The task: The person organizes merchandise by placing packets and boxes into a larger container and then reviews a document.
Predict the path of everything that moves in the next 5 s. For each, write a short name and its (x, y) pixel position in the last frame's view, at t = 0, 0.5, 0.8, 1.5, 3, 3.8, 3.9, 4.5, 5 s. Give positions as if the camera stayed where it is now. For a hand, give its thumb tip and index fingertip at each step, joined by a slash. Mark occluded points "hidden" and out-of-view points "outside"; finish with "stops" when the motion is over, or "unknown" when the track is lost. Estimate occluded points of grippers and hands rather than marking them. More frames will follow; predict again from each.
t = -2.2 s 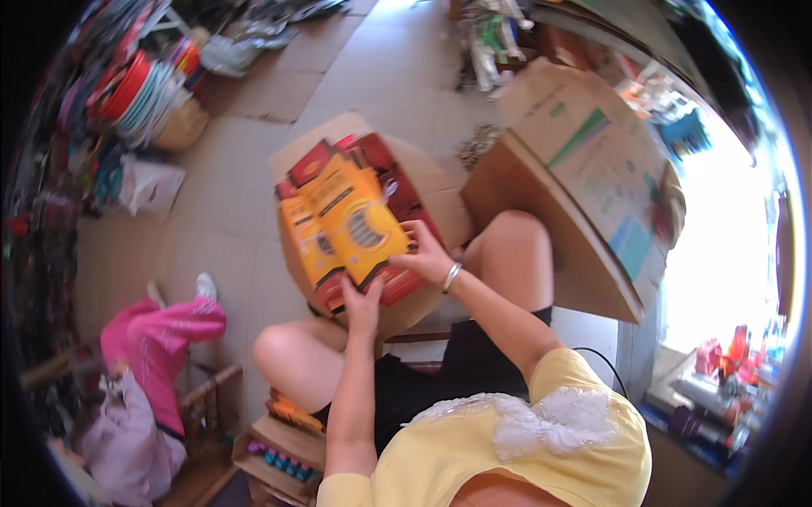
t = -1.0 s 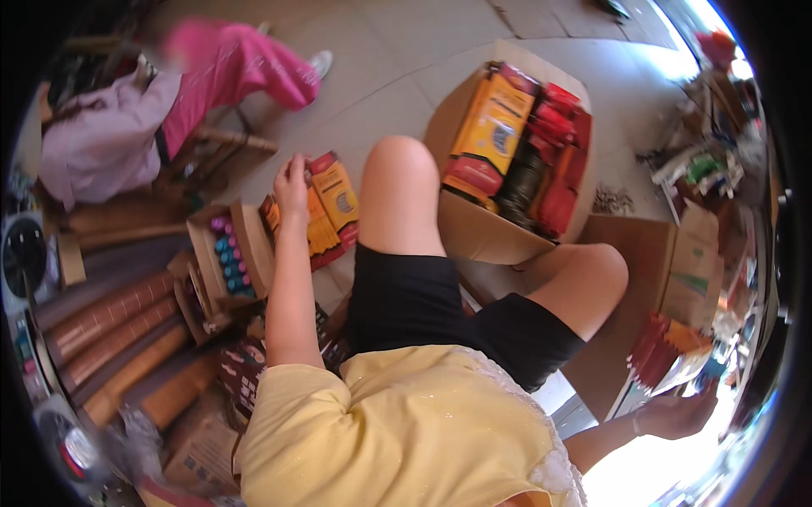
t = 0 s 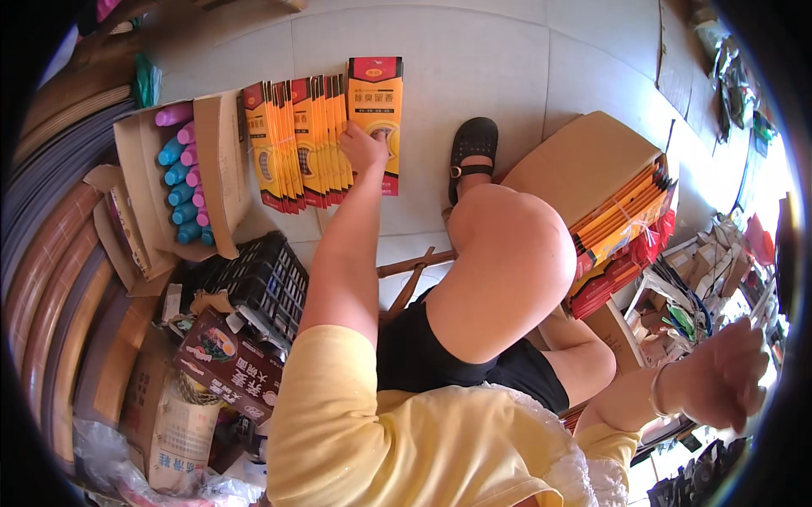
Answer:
bundle of orange insole packets: (376, 125) (388, 136) (421, 120) (678, 271) (603, 203) (599, 200) (599, 200) (596, 195) (595, 203)
bundle of orange insole packets: (624, 226) (624, 226) (624, 226) hidden (619, 244) (630, 249) (631, 240) (616, 233) (619, 247)
left hand: (374, 131)/(347, 125) (405, 135)/(380, 130) (421, 136)/(395, 125) (679, 267)/(686, 225) (581, 212)/(599, 176) (613, 184)/(630, 123) (505, 135)/(497, 79) (591, 212)/(589, 166) (588, 225)/(595, 185)

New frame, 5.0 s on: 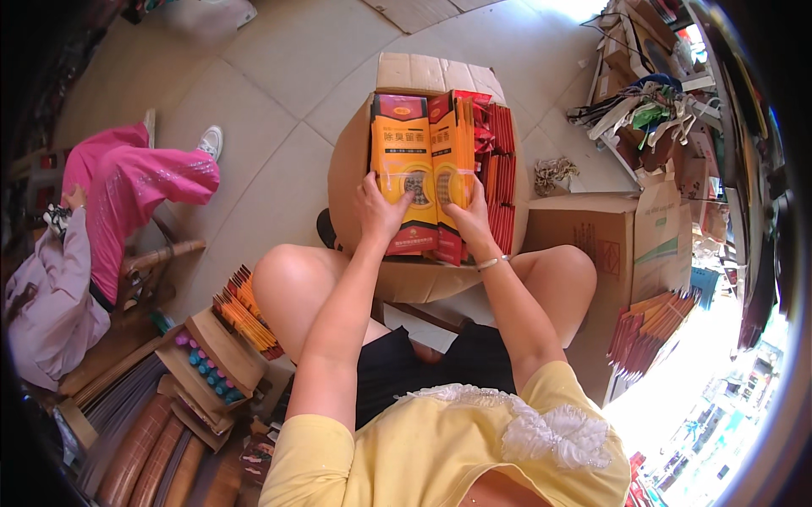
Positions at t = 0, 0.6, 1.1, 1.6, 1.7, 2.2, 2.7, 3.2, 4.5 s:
bundle of orange insole packets: (403, 175) (396, 183) (365, 172) (384, 172) (378, 169) (372, 173) (379, 173) (364, 180) (364, 180)
bundle of orange insole packets: (453, 171) (482, 186) (496, 168) (430, 166) (423, 164) (412, 168) (412, 159) (410, 177) (410, 177)
bundle of orange insole packets: hidden (430, 182) (394, 173) (403, 171) (397, 168) (390, 172) (401, 163) (386, 178) (386, 178)
bundle of orange insole packets: (254, 307) (254, 307) (254, 307) (254, 307) (254, 307) (254, 307) (254, 307) (251, 316) (261, 343)
left hand: (409, 195)/(372, 173) (387, 192)/(380, 170) (350, 189)/(369, 180) (375, 174)/(386, 166) (394, 181)/(378, 162) (395, 199)/(371, 177) (401, 185)/(353, 152) (244, 306)/(230, 309) (262, 351)/(246, 342)
right hand: (445, 203)/(465, 169) (494, 208)/(497, 180) (505, 194)/(515, 156) (408, 201)/(444, 170) (403, 205)/(436, 169) (409, 189)/(425, 165) (417, 173)/(422, 156) (466, 188)/(479, 171) (449, 247)/(447, 227)

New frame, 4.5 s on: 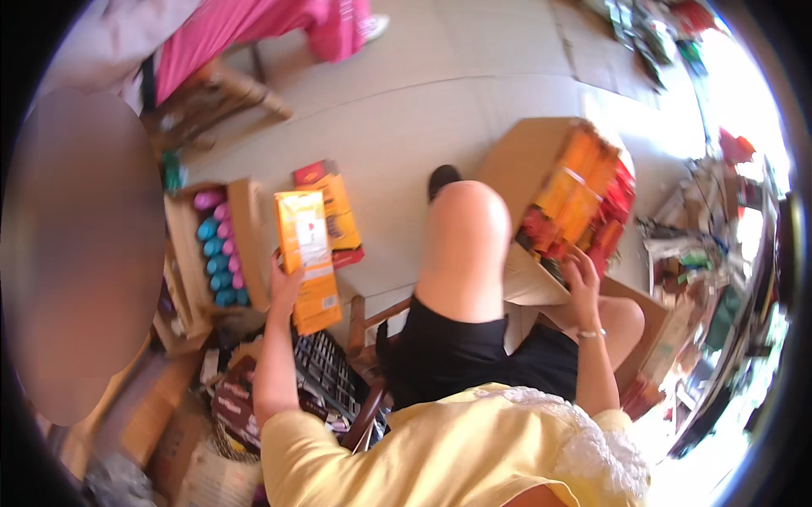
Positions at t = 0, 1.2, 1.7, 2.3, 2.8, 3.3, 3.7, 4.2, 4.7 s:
bundle of orange insole packets: (558, 184) (558, 184) (558, 184) (558, 184) (558, 184) (558, 184) (558, 184) (533, 153) (550, 164)
bundle of orange insole packets: (308, 260) (589, 213) (589, 203) (596, 215) stops
bundle of orange insole packets: (332, 213) (332, 213) (332, 213) (328, 212) (340, 211) (588, 156) (654, 285) (618, 224) (618, 217)
left hand: (301, 269)/(282, 249) (557, 222)/(557, 184) (320, 226)/(302, 218) (338, 230)/(313, 232) (344, 226)/(323, 225) (469, 179)/(450, 118) (563, 242)/(553, 202) (515, 200)/(495, 171) (534, 222)/(524, 183)
right hand: (570, 263)/(572, 247) (555, 223)/(574, 213) (577, 222)/(589, 209) (599, 274)/(603, 265) (589, 263)/(593, 250) (592, 319)/(613, 236) (620, 299)/(635, 278) (578, 234)/(603, 226) (585, 229)/(613, 222)

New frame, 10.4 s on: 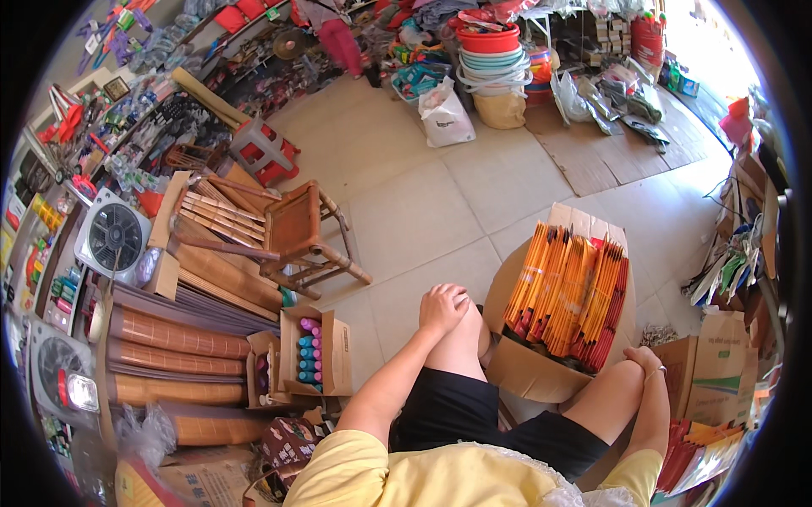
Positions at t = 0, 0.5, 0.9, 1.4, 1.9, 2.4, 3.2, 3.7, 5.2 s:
right hand: (627, 353)/(629, 359) (629, 346)/(636, 351) (625, 353)/(634, 352) (624, 348)/(623, 357) (627, 361)/(614, 368) (609, 395)/(598, 395) (616, 380)/(616, 371) (619, 384)/(606, 375) (623, 361)/(637, 358)

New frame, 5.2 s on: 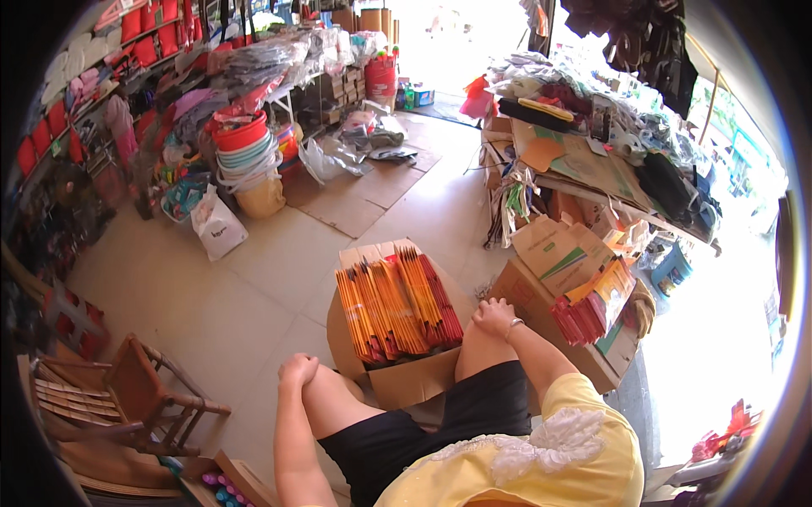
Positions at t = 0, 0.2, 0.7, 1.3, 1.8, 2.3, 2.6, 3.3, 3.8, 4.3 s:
left hand: (313, 360)/(309, 360) (313, 364)/(310, 366) (318, 366)/(315, 367) (318, 368)/(313, 373) (312, 366)/(304, 368) (314, 367)/(306, 368) (315, 372)/(310, 374) (314, 373)/(303, 377) stops
right hand: (476, 317)/(485, 307) (481, 320)/(488, 311) (481, 325)/(488, 322) (477, 328)/(486, 324) (481, 322)/(493, 320) (482, 322)/(489, 321) (477, 330)/(487, 326) (479, 324)/(487, 321) stops

